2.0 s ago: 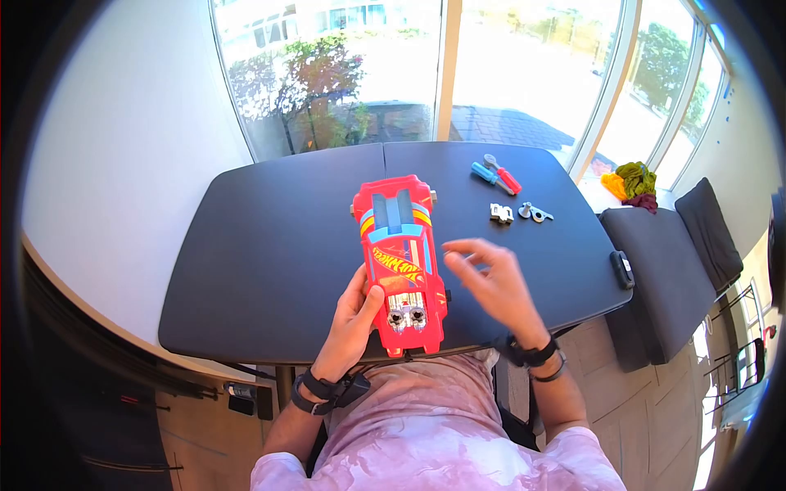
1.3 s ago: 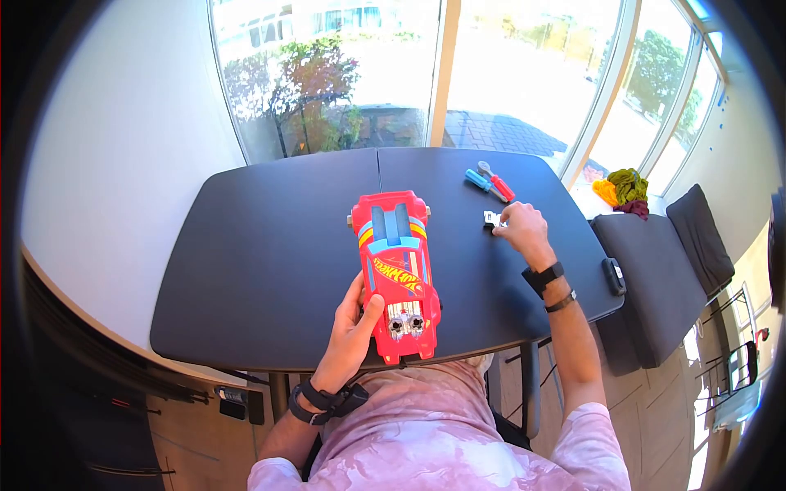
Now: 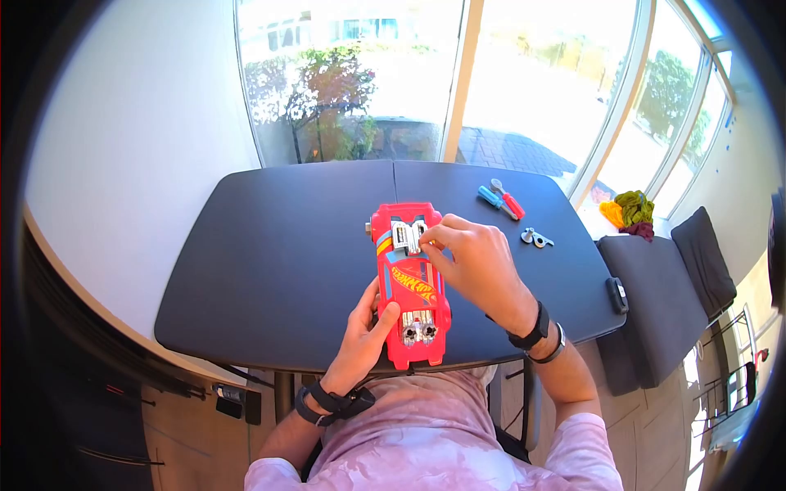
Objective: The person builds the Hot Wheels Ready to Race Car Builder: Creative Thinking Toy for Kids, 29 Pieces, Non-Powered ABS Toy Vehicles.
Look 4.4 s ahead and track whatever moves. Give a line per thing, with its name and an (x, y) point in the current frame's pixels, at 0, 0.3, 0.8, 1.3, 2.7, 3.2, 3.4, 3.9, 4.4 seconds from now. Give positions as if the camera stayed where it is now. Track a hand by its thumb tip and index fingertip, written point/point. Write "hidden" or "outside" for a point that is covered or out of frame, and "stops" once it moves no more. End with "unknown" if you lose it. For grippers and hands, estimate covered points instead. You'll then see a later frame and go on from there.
red and yellow toy car: hidden (410, 285) (410, 285) (408, 286) (380, 282) (388, 284) (390, 284) (396, 288) (401, 290)
gray toy bumper with ring: (542, 239) (542, 239) (542, 239) (542, 239) hidden (540, 237) (547, 225) (395, 210) (389, 216)
right hand: (428, 247)/(429, 241) (427, 246)/(427, 240) (431, 246)/(420, 235) (433, 257)/(420, 238) (516, 223)/(516, 220) (539, 245)/(541, 235) (545, 232)/(551, 226) (411, 231)/(408, 211) (402, 233)/(402, 208)

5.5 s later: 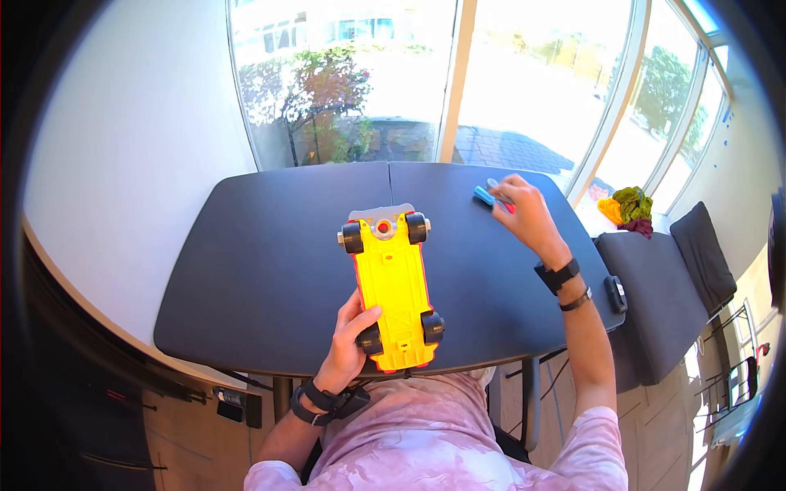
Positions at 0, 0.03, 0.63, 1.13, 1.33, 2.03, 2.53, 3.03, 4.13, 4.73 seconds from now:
red and yellow toy car: (392, 291) (392, 291) (393, 291) (391, 290) (389, 289) (391, 290) (394, 291) (390, 285) (409, 240) (398, 220)
chrome toy engine piece: hidden hidden hidden hidden hidden hidden hidden hidden (416, 289) (402, 252)
gray toy screw: (494, 185) (490, 186) (379, 221) (380, 227) (377, 226) (381, 227) (386, 229) (378, 222) hidden hidden
left hand: (375, 307)/(389, 283) (375, 307)/(389, 283) (376, 307)/(388, 282) (374, 309)/(387, 282) (372, 307)/(386, 281) (375, 310)/(388, 280) (378, 315)/(388, 280) (379, 312)/(385, 273) (391, 294)/(372, 238) (383, 252)/(381, 226)
right hand: (499, 203)/(494, 194) (493, 198)/(488, 188) (389, 235)/(381, 218) (392, 254)/(389, 224) (399, 257)/(398, 226) (392, 247)/(384, 220) (390, 244)/(381, 217) (462, 234)/(457, 218) (436, 277)/(425, 255) (417, 244)/(418, 232)

